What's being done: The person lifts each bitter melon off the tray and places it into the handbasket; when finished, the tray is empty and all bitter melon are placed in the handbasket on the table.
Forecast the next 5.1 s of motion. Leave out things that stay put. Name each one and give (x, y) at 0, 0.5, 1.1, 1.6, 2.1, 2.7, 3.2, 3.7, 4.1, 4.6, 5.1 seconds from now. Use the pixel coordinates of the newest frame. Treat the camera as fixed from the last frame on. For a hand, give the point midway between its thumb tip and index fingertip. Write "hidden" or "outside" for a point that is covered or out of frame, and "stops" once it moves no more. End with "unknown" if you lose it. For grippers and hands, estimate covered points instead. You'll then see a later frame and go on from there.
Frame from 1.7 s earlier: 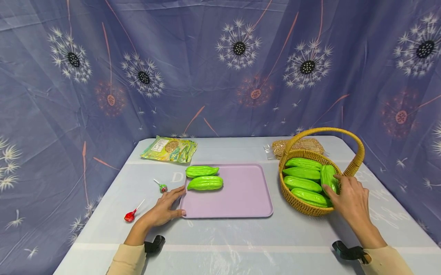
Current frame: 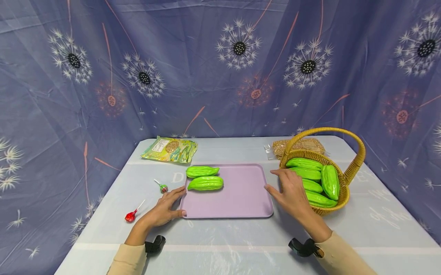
green bitter melon: (206, 183) (206, 183) (206, 183) (206, 183) (206, 184) (206, 184) (207, 184) (213, 181) (225, 177) (243, 172) (260, 169)
right hand: (270, 181) (250, 183) (227, 183) (219, 182) (215, 182) (213, 182) (214, 182) (222, 180) (234, 176) (253, 172) (272, 169)

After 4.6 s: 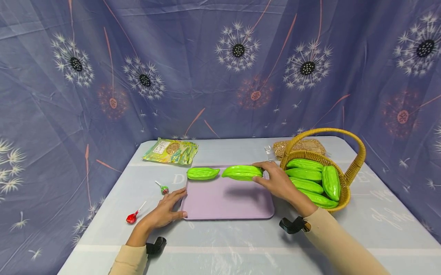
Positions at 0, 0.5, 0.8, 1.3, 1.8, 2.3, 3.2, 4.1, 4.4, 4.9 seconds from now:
green bitter melon: (243, 173) (260, 170) (271, 169) (290, 168) (302, 168) (309, 164) (306, 160) stops
right hand: (253, 173) (272, 170) (284, 169) (304, 169) (317, 168) (325, 164) (319, 160) stops

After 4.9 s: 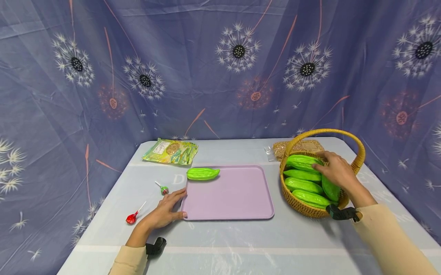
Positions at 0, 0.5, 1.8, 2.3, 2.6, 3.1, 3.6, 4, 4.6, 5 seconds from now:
right hand: (316, 159) (311, 163) (268, 176) (247, 176) (236, 177) (222, 181) (212, 178) (207, 176) (205, 173) (203, 173)

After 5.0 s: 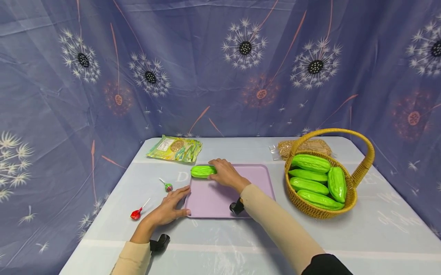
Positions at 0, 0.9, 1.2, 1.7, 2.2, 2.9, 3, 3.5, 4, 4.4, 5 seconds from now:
green bitter melon: (205, 171) (207, 175) (211, 178) (220, 184) (228, 188) (231, 192) (231, 192) (230, 193) (230, 197) (230, 197) (244, 189)
right hand: (207, 171) (211, 176) (215, 179) (226, 186) (234, 190) (236, 192) (236, 191) (232, 186) (231, 196) (232, 194) (247, 190)

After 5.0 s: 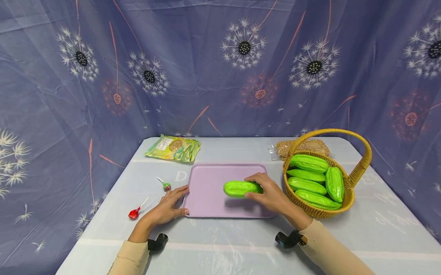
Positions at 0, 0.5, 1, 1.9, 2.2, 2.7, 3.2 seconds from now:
green bitter melon: (243, 189) (262, 183) (285, 177) (307, 175) stops
right hand: (245, 190) (265, 185) (289, 179) (316, 178) (315, 176) stops

